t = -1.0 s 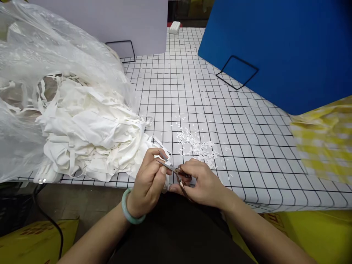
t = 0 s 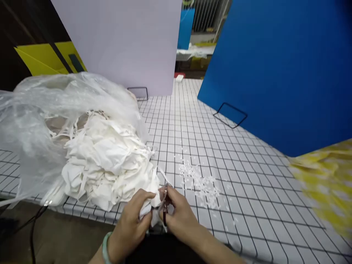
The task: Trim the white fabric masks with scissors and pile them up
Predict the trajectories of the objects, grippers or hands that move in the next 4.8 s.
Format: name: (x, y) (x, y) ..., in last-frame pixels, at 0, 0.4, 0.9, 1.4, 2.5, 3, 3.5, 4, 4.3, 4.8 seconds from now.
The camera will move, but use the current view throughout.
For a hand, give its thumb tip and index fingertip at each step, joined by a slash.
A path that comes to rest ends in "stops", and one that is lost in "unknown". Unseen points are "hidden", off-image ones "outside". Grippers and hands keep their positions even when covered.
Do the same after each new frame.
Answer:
metal scissors with brown handles: (164, 204) (203, 82) (152, 150) (198, 256) (184, 179) (177, 188) (189, 210) (192, 214) (192, 213) (197, 214)
white fabric mask: (152, 201) (183, 91) (175, 113) stops
white fabric mask: hidden hidden hidden (136, 166) (156, 184) (148, 177) (154, 177) (158, 177) stops
left hand: (148, 204)/(157, 195) (180, 89)/(184, 77) (155, 182)/(162, 183) (147, 182)/(141, 184) (165, 215)/(171, 219) (154, 205)/(166, 216) (170, 199)/(177, 212) (178, 203)/(185, 216) (180, 204)/(187, 214) (183, 205)/(189, 214)
right hand: (161, 206)/(160, 203) (190, 88)/(198, 86) (149, 158)/(153, 156) outside (169, 187)/(172, 182) (158, 205)/(158, 199) (179, 229)/(193, 228) (181, 229)/(202, 232) (181, 226)/(202, 231) (185, 227)/(206, 232)

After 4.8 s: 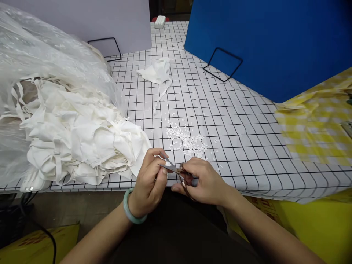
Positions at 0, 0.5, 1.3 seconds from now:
metal scissors with brown handles: (181, 172) (191, 169) (194, 156)
white fabric mask: (137, 146) (145, 149) (147, 161)
left hand: (165, 167)/(172, 174) (182, 161)/(188, 170) (140, 160)/(144, 169)
right hand: (170, 186)/(191, 185) (181, 176)/(201, 183) (171, 168)/(178, 164)

